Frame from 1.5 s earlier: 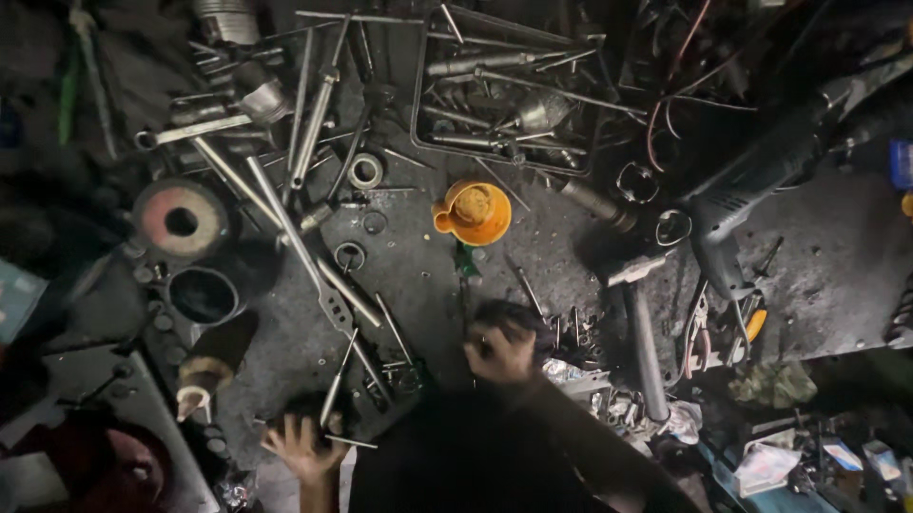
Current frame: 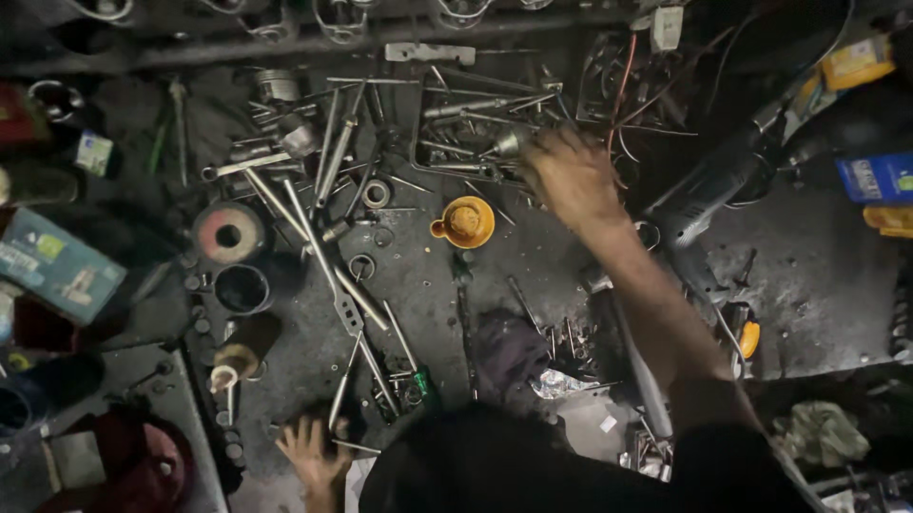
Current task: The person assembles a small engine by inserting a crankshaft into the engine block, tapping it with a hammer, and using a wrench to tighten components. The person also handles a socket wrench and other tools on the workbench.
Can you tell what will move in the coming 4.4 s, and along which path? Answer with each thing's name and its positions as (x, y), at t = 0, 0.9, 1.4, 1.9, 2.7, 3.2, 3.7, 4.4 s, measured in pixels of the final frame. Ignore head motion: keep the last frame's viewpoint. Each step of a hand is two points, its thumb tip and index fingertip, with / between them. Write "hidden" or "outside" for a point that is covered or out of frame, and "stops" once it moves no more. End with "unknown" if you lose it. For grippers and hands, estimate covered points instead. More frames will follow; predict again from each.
metal shaft tool with blue ring: hidden hidden hidden hidden (527, 153) (535, 214) (483, 311) (487, 317)
thin steel rod: (340, 443) (340, 443) (340, 443) (340, 443) (332, 429) (352, 439) (397, 461) (402, 489)
small steel T-handle wrench: (342, 388) (342, 388) (342, 388) (342, 388) (342, 374) (324, 465) stops
left hand: (346, 416)/(323, 403) (345, 402)/(328, 407) (347, 398)/(331, 403) (349, 395)/(332, 396) (347, 394)/(324, 375) (251, 392)/(255, 374) (398, 398)/(395, 371) (397, 407)/(393, 383)
right hand: (524, 171)/(527, 146) (524, 168)/(501, 153) (552, 163)/(525, 149) (559, 155)/(553, 122) (547, 160)/(542, 144) (609, 259)/(608, 280) (567, 361)/(559, 365) (570, 370)/(563, 372)

